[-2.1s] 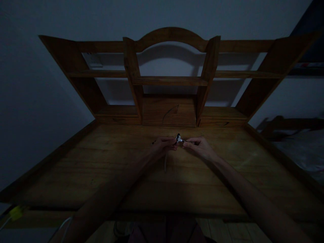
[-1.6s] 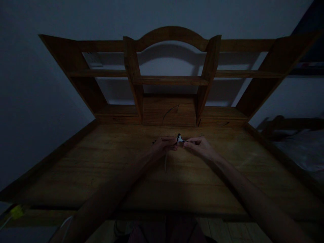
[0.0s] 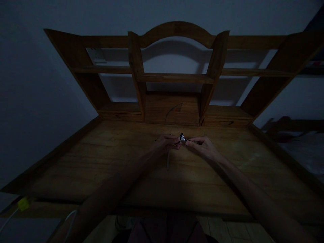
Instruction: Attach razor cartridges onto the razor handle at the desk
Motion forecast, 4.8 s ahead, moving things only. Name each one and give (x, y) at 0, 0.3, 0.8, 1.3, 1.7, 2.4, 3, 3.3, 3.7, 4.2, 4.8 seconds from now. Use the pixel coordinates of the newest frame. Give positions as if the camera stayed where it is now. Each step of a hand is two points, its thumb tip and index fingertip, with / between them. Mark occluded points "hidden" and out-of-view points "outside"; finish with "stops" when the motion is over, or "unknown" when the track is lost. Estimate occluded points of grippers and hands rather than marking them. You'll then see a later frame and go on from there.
chrome and black razor: (185, 140) (186, 139) (185, 140) (186, 140) (187, 140) (194, 134) (183, 138) (183, 138) (183, 137) (183, 137) (185, 137)
left hand: (180, 140)/(182, 141) (181, 138)/(183, 140) (180, 138)/(182, 140) (181, 137)/(181, 139) (178, 135)/(181, 137) (175, 131)/(178, 133) (178, 134)/(181, 133) (179, 136)/(178, 133) (178, 135)/(178, 133) (178, 135)/(178, 132) (175, 135)/(178, 132)
right hand: (188, 143)/(186, 146) (188, 142)/(186, 145) (188, 143)/(187, 147) (187, 142)/(188, 147) (186, 144)/(186, 144) (195, 131)/(187, 134) (187, 140)/(183, 145) (187, 140)/(184, 146) (187, 140)/(185, 146) (186, 140)/(184, 144) (185, 141)/(185, 140)

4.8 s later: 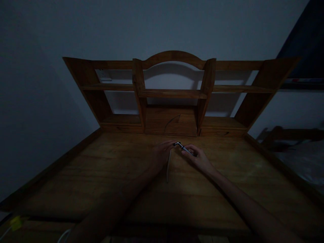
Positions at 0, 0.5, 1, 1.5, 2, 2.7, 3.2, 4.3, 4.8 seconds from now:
chrome and black razor: (183, 148) (184, 148) (188, 141) (213, 147) (228, 173) (230, 180) (202, 158) (187, 154) (186, 154)
left hand: (173, 146)/(176, 143) (174, 146)/(176, 143) (173, 143)/(174, 139) (176, 155)/(176, 148) (226, 191)/(231, 159) (227, 188)/(224, 157) (197, 160)/(198, 149) (182, 153)/(185, 149) (182, 153)/(185, 148)
right hand: (183, 152)/(183, 150) (184, 152)/(183, 151) (190, 144)/(187, 150) (215, 154)/(216, 152) (238, 185)/(229, 176) (235, 188)/(227, 181) (206, 163)/(197, 163) (189, 156)/(195, 163) (189, 157)/(193, 164)

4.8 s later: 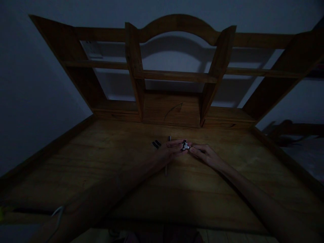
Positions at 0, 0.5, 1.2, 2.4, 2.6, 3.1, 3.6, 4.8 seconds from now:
right hand: (191, 150)/(196, 158) (191, 151)/(193, 157) (192, 154)/(190, 160) stops

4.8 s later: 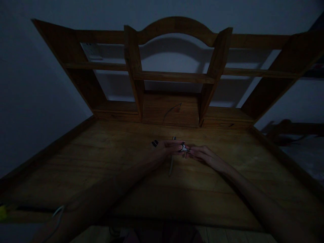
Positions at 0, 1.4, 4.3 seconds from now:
chrome and black razor: (186, 150) (186, 147) (243, 150)
left hand: (182, 147)/(184, 142) (181, 144)/(183, 140) (232, 151)/(228, 150)
right hand: (192, 151)/(188, 158) (191, 148)/(190, 157) (242, 158)/(240, 149)

